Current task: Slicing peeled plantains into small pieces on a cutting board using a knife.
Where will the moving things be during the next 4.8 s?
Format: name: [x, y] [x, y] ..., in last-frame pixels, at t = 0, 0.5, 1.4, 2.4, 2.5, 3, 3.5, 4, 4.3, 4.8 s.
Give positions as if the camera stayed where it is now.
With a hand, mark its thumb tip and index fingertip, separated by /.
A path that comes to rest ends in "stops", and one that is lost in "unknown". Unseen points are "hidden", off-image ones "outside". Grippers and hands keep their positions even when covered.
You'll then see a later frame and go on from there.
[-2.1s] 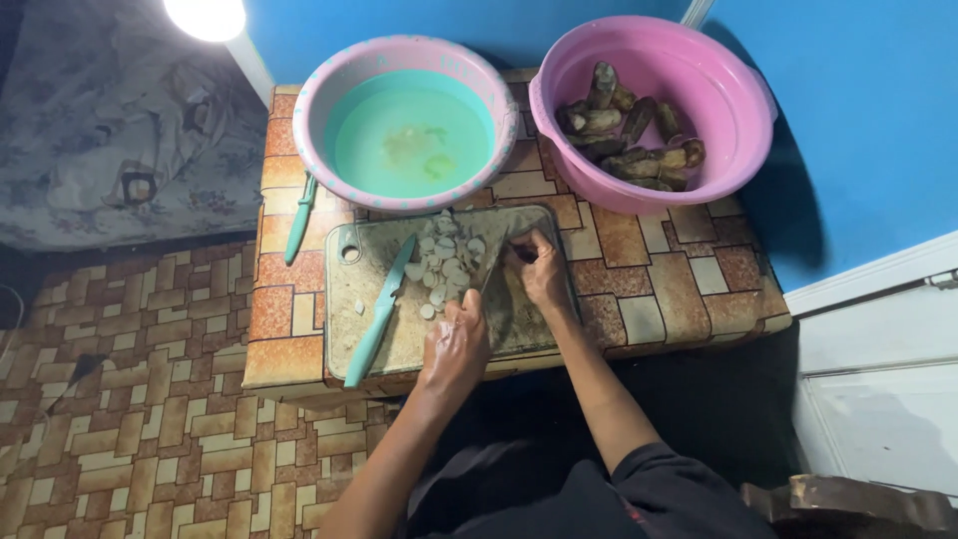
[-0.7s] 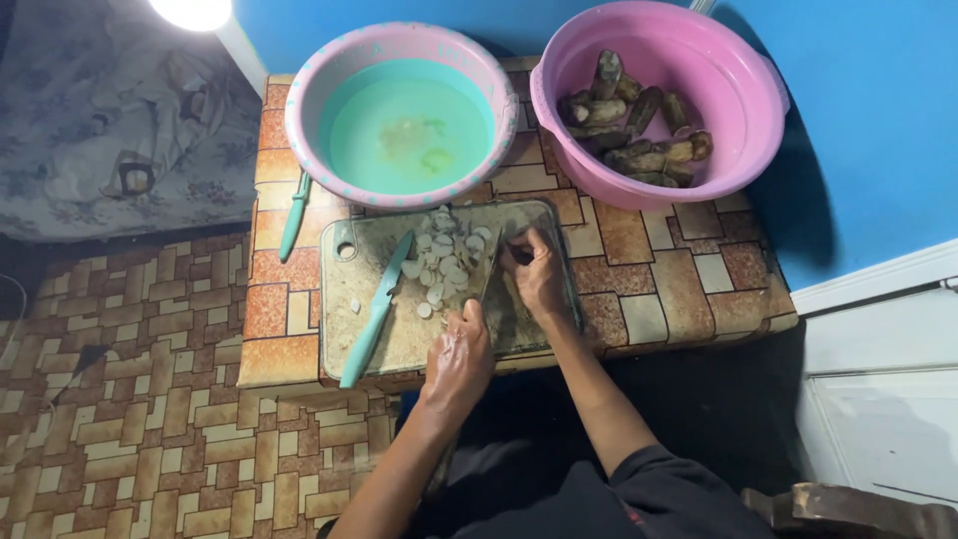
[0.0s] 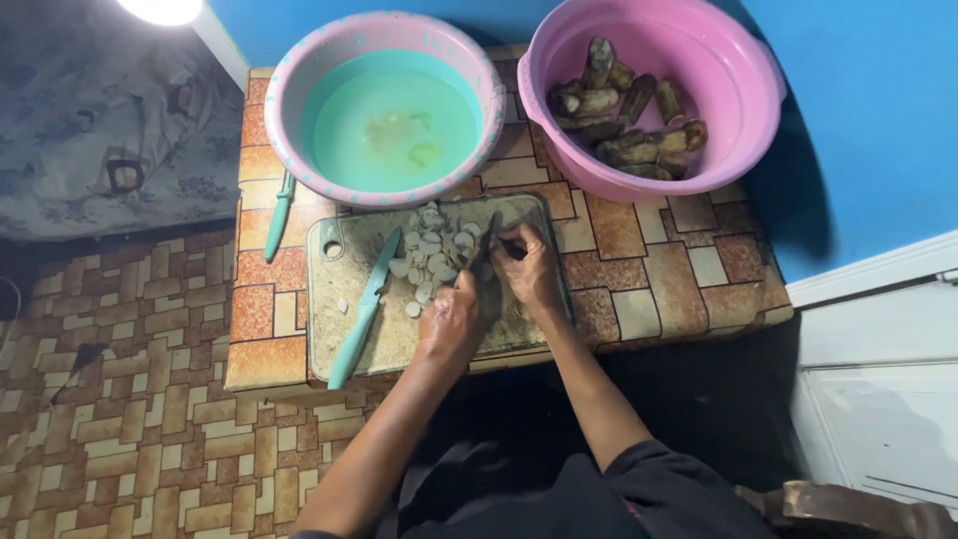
large dark-bladed knife: [477, 256] [475, 282] [472, 275] [471, 271] [470, 278] [478, 271] [478, 257] [475, 279] [473, 283] [480, 260]
left hand: [465, 306]/[462, 294] [456, 331]/[458, 320] [464, 334]/[462, 313] [452, 321]/[450, 305] [457, 327]/[457, 314] [460, 318]/[460, 307] [459, 303]/[457, 277] [464, 340]/[461, 303] [459, 343]/[457, 300] [466, 313]/[460, 278]

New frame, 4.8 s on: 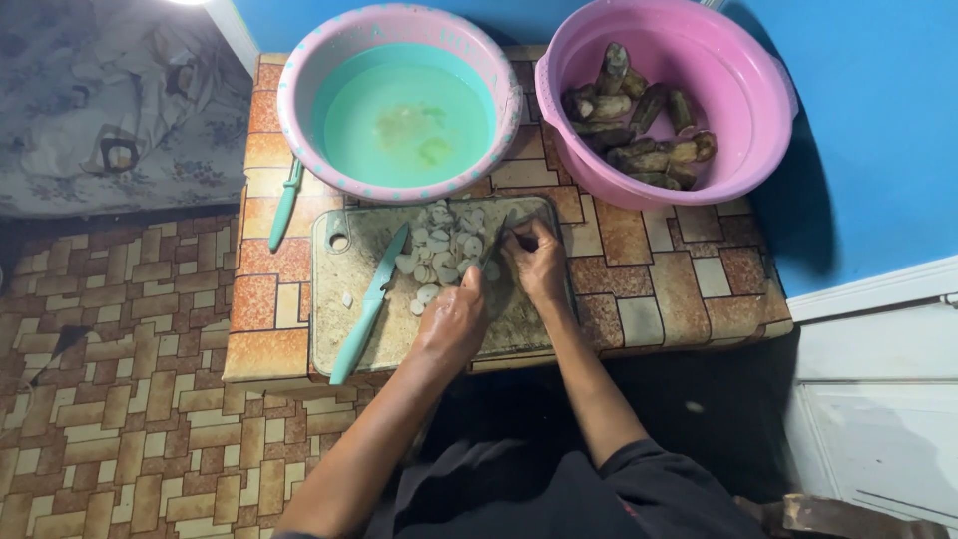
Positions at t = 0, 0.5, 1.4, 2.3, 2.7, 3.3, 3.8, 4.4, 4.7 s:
large dark-bladed knife: [486, 258] [481, 266] [466, 263] [479, 305] [445, 311] [458, 294] [473, 289] [484, 289] [483, 290]
small peeled plantain piece: [515, 235] [516, 239] [527, 235] [478, 257] [508, 235] [503, 254] [510, 255] stops
left hand: [470, 310]/[465, 275] [464, 325]/[463, 281] [450, 321]/[449, 301] [460, 366]/[461, 308] [428, 362]/[429, 347] [452, 351]/[449, 337] [460, 348]/[458, 333] [467, 341]/[470, 330] [461, 343]/[467, 335]
right hand: [505, 233]/[512, 231] [505, 235]/[512, 231] [527, 227]/[524, 224] [474, 262]/[473, 254] [509, 239]/[517, 226] [502, 255]/[495, 252] [507, 258]/[510, 247] [502, 258]/[510, 253] [500, 258]/[506, 255]

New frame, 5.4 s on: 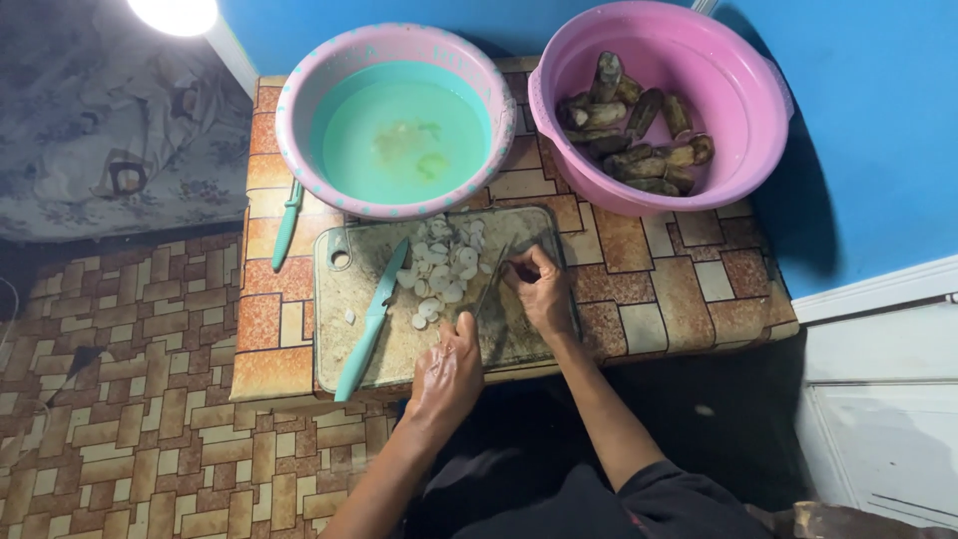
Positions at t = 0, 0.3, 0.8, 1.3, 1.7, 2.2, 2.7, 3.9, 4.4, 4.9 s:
large dark-bladed knife: [482, 296] [484, 302] [485, 297] [489, 284] [495, 274] [487, 291] [493, 282] [477, 283] [452, 316] [430, 341]
small peeled plantain piece: [513, 266] [513, 269] [514, 264] [514, 258] [518, 256] [522, 259] [522, 259] [503, 261] [497, 261] [466, 203]
left hand: [461, 352]/[466, 337] [462, 359]/[468, 349] [461, 352]/[468, 346] [473, 334]/[472, 318] [478, 324]/[476, 294] [464, 339]/[468, 327] [463, 325]/[471, 315] [480, 346]/[469, 320] [446, 369]/[444, 363] [432, 386]/[427, 385]
right hand: [502, 267]/[507, 264] [501, 265]/[505, 263] [501, 263]/[507, 259] [509, 259]/[515, 254] [511, 260]/[516, 254] [511, 262]/[516, 257] [507, 259]/[515, 254] [493, 265]/[500, 250] [485, 268]/[489, 245] [470, 194]/[463, 193]

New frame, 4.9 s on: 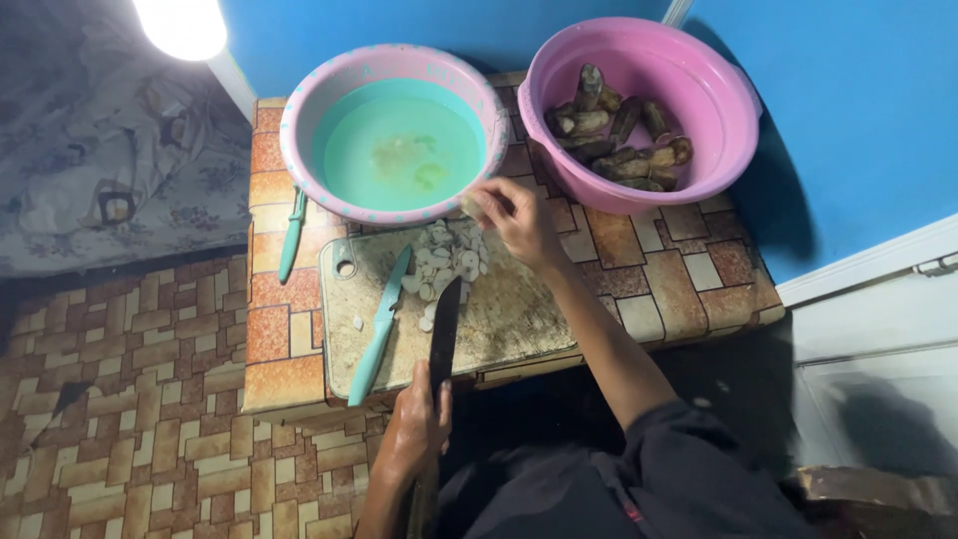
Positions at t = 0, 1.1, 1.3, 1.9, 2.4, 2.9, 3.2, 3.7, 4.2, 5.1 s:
large dark-bladed knife: [443, 341] [502, 296] [507, 294] [513, 299] [520, 281] [518, 302] [521, 292] [521, 278] [518, 305] [522, 290]
small peeled plantain piece: [473, 207] [527, 272] [532, 274] [535, 273] stops
left hand: [447, 384]/[442, 384] [493, 355]/[488, 336] [492, 350]/[490, 332] [502, 347]/[503, 340] [512, 323]/[506, 314] [507, 350]/[506, 343] [509, 339]/[507, 332] [515, 322]/[508, 310] [503, 352]/[503, 345] [508, 336]/[508, 328]
right hand: [477, 197]/[469, 197] [524, 276]/[529, 273] [532, 277]/[536, 277] [527, 273]/[535, 273] [536, 270]/[540, 272] [532, 273]/[538, 270] [533, 272]/[539, 274] [537, 272]/[541, 273] [534, 277]/[540, 274] [538, 270]/[542, 270]

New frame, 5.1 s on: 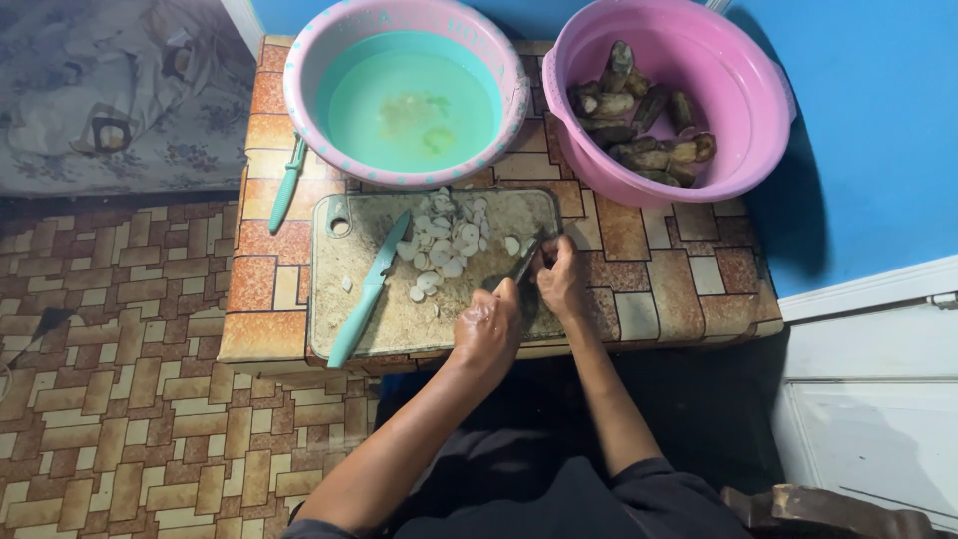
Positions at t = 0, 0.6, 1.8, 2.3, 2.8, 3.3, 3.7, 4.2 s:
large dark-bladed knife: [519, 269] [510, 257] [511, 260] [476, 268] [481, 272] stops
small peeled plantain piece: [540, 252] [535, 252] [533, 241] [515, 241] [514, 242] [526, 247] [519, 241] [517, 242]
left hand: [499, 315]/[499, 307] [505, 295]/[488, 293] [493, 314]/[492, 291] [463, 327]/[462, 311] [465, 326]/[465, 314] [471, 327]/[469, 316] [478, 318]/[476, 308] [469, 320]/[467, 302]
right hand: [538, 251]/[543, 251] [537, 257]/[543, 254] [531, 248]/[532, 235] [515, 254]/[519, 242] [511, 252]/[518, 237] [522, 257]/[524, 250] [515, 248]/[512, 237] [512, 247]/[514, 240]

